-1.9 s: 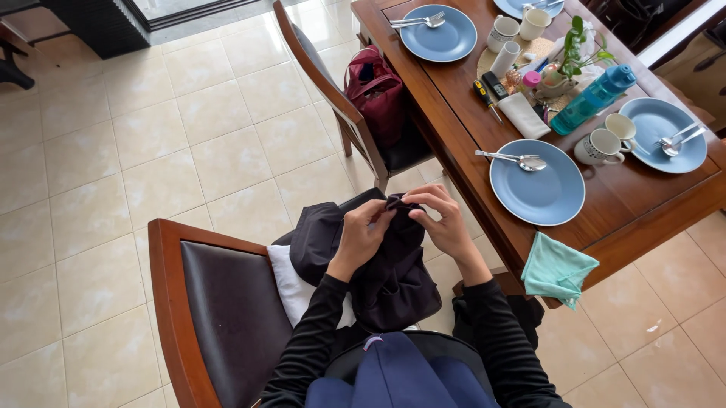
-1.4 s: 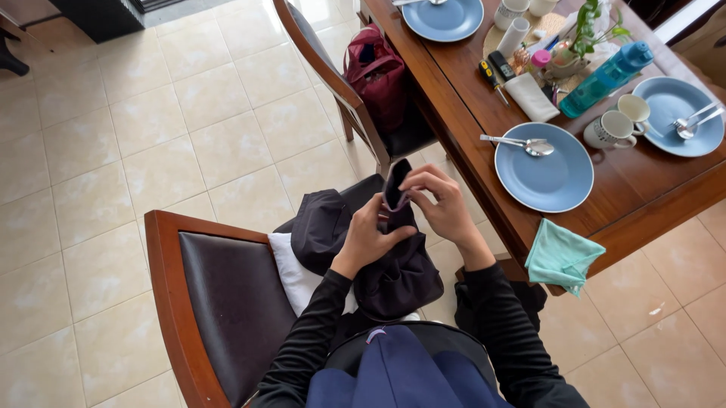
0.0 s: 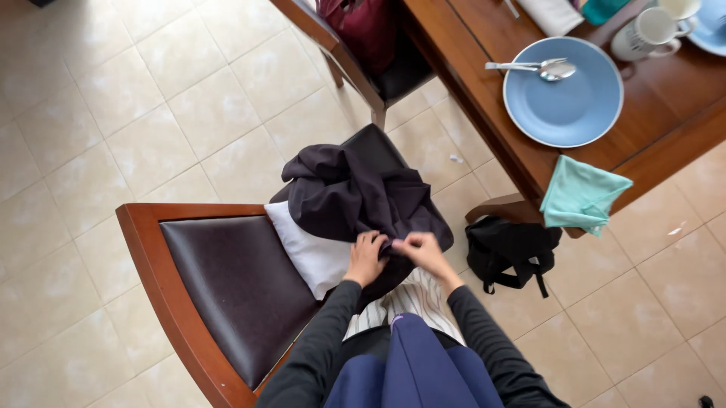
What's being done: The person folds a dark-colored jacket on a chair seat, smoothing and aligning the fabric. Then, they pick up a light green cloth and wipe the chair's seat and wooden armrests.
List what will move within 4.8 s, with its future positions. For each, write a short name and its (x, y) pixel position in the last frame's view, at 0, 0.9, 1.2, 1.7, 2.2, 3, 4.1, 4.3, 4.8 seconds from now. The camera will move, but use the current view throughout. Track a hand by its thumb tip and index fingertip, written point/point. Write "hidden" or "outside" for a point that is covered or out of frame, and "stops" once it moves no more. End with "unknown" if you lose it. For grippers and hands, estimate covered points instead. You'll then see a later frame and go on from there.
dark jacket: (363, 206) (378, 175) (388, 169) (411, 197) (412, 178) (416, 164) (427, 172) (425, 171) (399, 179)
left hand: (385, 259)/(383, 238) (351, 55)/outside (300, 83)/(310, 70) (312, 153)/(320, 121) (352, 68)/(334, 62) (392, 65)/(382, 110) (446, 113)/(417, 91) (424, 111)/(405, 92) (402, 97)/(401, 85)
right hand: (395, 245)/(403, 252) (399, 175)/(409, 164) (487, 124)/(481, 111) (489, 188)/(492, 154) (479, 82)/(478, 84) (472, 82)/(473, 75) (460, 104)/(437, 90) (500, 112)/(428, 106) (439, 85)/(442, 26)

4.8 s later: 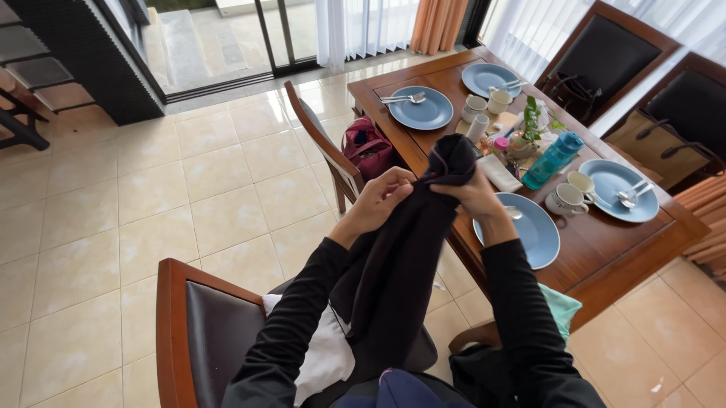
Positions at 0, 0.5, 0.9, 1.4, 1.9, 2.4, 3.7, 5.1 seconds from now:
dark jacket: (403, 249) (456, 223) (486, 220) (485, 226) (423, 203) (401, 216) (356, 245) (371, 313)
left hand: (412, 190)/(412, 184) (385, 250)/(392, 244) (420, 293)/(414, 282) (341, 222)/(344, 217) (277, 179)/(279, 183) (242, 177)/(250, 184) (235, 268)/(233, 268) (308, 405)/(309, 391)
right hand: (434, 191)/(437, 158) (491, 173)/(510, 126) (518, 154)/(533, 129) (556, 171)/(569, 162) (525, 191)/(536, 181) (491, 210)/(498, 189) (441, 249)/(437, 251) (383, 397)/(376, 383)

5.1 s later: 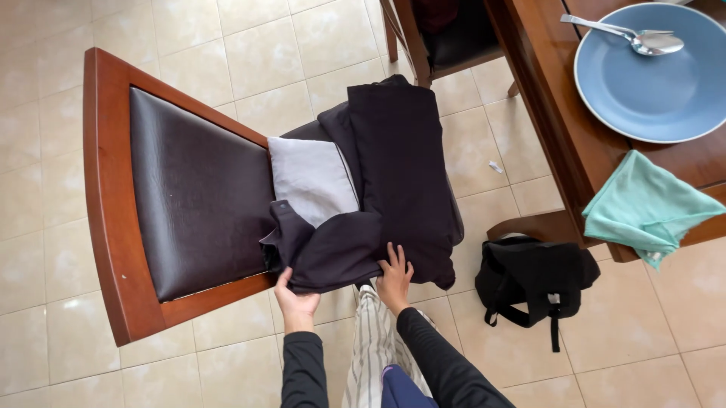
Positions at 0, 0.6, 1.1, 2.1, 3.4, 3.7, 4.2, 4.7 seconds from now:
dark jacket: (386, 187) (394, 170) (412, 163) (406, 174) (397, 140) (395, 129) (396, 123) (401, 148)
left hand: (292, 270)/(298, 256) (370, 146)/(344, 134) (433, 148)/(420, 141) (402, 136)/(394, 137) (386, 110)/(388, 107) (391, 85)/(390, 86) (384, 85)/(384, 83) (334, 121)/(328, 122)
right hand: (384, 278)/(380, 263) (394, 255)/(387, 255) (420, 237)/(426, 241) (406, 248)/(412, 248) (414, 117)/(405, 109) (409, 108)/(401, 98) (408, 96)/(413, 82) (349, 152)/(358, 150)

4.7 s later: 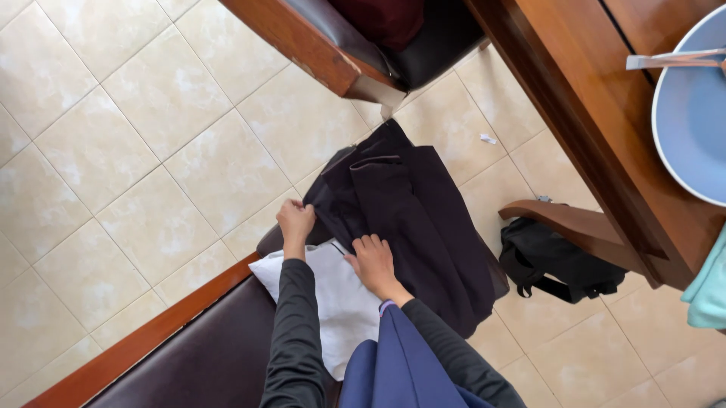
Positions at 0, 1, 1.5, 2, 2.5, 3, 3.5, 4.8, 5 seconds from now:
dark jacket: (403, 221) (409, 235) (410, 233) (410, 254) (414, 227) (417, 235) (434, 264) (435, 249) (428, 246)
left hand: (309, 203)/(302, 206) (425, 293)/(410, 258) (441, 368)/(453, 345) (439, 332)/(427, 321) (425, 284)/(413, 293) (439, 342)/(449, 285) (421, 317)/(436, 300) (407, 252)/(378, 242) (415, 235)/(369, 220)
right hand: (345, 258)/(356, 250) (499, 348)/(498, 346) (474, 329)/(455, 322) (462, 329)/(472, 311) (462, 320)/(435, 290) (464, 298)/(436, 278) (512, 357)/(487, 292) (456, 246)/(489, 233) (458, 246)/(487, 239)

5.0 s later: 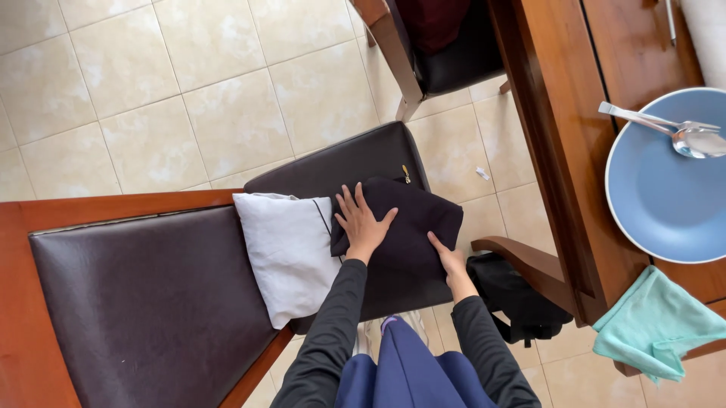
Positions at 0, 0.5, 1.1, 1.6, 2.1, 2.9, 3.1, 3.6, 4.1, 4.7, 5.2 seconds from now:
dark jacket: (403, 227) (397, 263) (397, 269) (406, 279) (393, 249) (372, 306) (354, 300) (270, 274) (273, 251) (260, 258) (260, 258)
light green cloth: (655, 323) (655, 323) (655, 323) (655, 323) (655, 323) (655, 323) (655, 323) (655, 323) (655, 323) (655, 323) (631, 316)
left hand: (394, 210)/(356, 183) (394, 244)/(374, 211) (394, 282)/(366, 280) (396, 284)/(389, 270) (380, 264)/(382, 253) (263, 297)/(312, 268) (318, 312)/(298, 275) (253, 308)/(216, 295) (285, 283)/(269, 252) (358, 286)/(350, 256) (432, 345)/(426, 314)
right hand: (429, 235)/(457, 239) (419, 285)/(430, 286) (427, 257)/(452, 237) (429, 270)/(442, 255) (447, 299)/(409, 282) (416, 262)/(407, 261) (373, 262)/(380, 252) (283, 256)/(299, 238) (305, 285)/(312, 251) (450, 295)/(451, 285) (633, 323)/(669, 339)

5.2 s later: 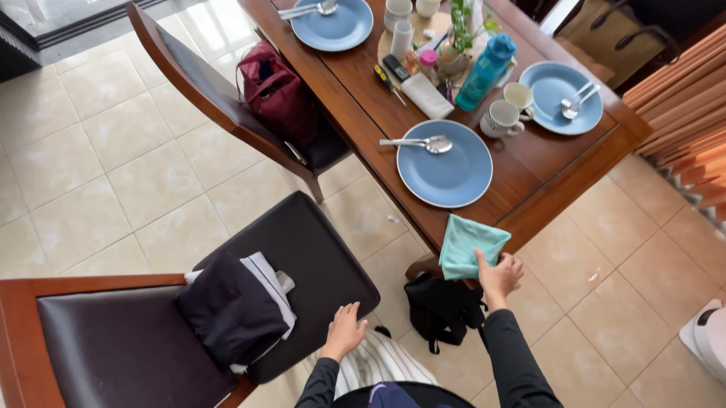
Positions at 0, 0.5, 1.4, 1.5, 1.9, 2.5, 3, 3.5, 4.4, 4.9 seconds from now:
light green cloth: (471, 246) (437, 270) (360, 222) (314, 203) (264, 216) (265, 204) (309, 189) (275, 206) (327, 218) (341, 209)
left hand: (365, 321)/(356, 302) (377, 303)/(362, 279) (287, 271)/(275, 255) (275, 271)/(257, 250) (269, 273)/(252, 252) (276, 267)/(253, 246) (279, 269)/(251, 251) (277, 271)/(250, 253) (283, 271)/(258, 252) (306, 295)/(283, 264)
right hand: (476, 251)/(503, 255) (446, 274)/(441, 264) (360, 245)/(366, 241) (320, 232)/(320, 209) (282, 245)/(254, 241) (277, 230)/(268, 210) (317, 201)/(323, 197) (285, 232)/(269, 216) (330, 246)/(326, 226) (342, 236)/(344, 216)

